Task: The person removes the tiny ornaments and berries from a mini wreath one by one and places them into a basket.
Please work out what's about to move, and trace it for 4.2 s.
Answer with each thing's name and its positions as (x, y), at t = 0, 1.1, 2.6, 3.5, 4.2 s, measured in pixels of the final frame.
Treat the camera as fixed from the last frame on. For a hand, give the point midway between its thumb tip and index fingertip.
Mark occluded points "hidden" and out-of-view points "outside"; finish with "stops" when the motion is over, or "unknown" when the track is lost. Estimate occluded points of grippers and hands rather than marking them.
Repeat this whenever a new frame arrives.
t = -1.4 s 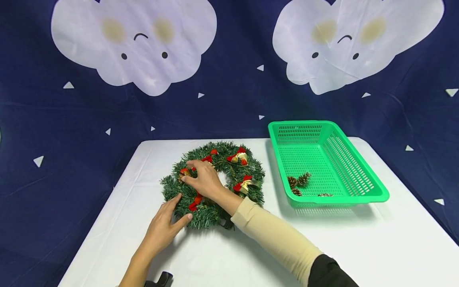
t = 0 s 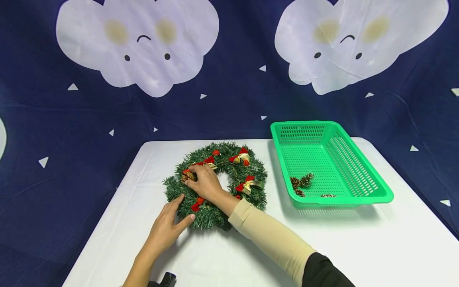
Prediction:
brown pine cone: (188, 175) (189, 175) (185, 167) (202, 160) (223, 155)
right hand: (187, 175) (188, 175) (184, 167) (203, 159) (225, 155)

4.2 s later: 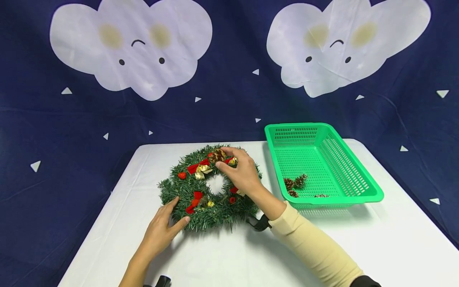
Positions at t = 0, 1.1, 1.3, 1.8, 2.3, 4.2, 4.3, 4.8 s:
brown pine cone: (217, 156) (254, 150) (263, 149) (280, 149) (293, 149) (311, 156) (311, 158) (309, 161)
right hand: (219, 156) (256, 151) (265, 150) (282, 150) (296, 149) (315, 155) (315, 156) (312, 158)

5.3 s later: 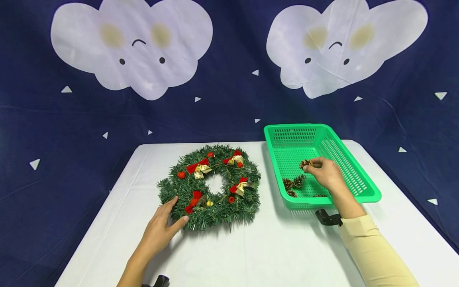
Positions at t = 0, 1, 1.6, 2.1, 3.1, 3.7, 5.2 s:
right hand: (308, 164) (307, 157) (288, 160) (275, 166) (250, 177) (237, 187) (230, 198)

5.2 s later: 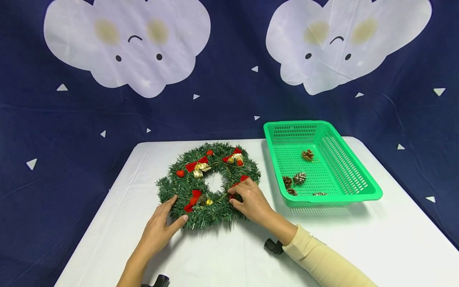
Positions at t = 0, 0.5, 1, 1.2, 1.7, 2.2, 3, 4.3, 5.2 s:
small red berry ornament: (231, 197) (231, 198) (231, 198) (231, 198) (229, 201) (230, 201) (229, 193) (259, 160) (294, 153)
right hand: (229, 197) (229, 199) (229, 200) (229, 199) (228, 199) (227, 201) (227, 193) (259, 159) (294, 150)

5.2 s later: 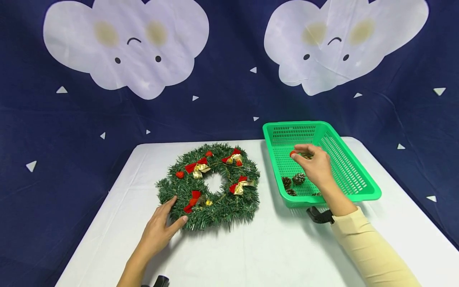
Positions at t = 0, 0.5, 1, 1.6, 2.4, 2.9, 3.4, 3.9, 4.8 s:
small red berry ornament: (293, 154) (302, 154) (304, 156) (298, 163) (290, 171) stops
right hand: (293, 151) (303, 151) (306, 154) (302, 161) (300, 162) (300, 157) (289, 154) (271, 158) (236, 172)

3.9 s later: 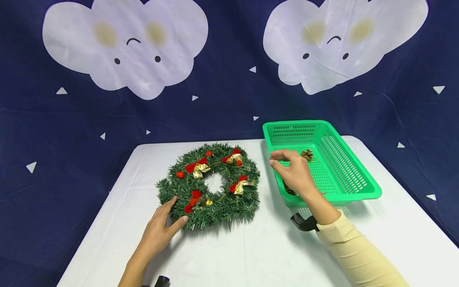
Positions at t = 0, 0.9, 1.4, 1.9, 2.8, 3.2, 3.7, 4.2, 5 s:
right hand: (271, 158) (236, 172) (221, 180) (210, 186) (193, 195) (191, 200) (190, 202) (191, 201) (195, 194)

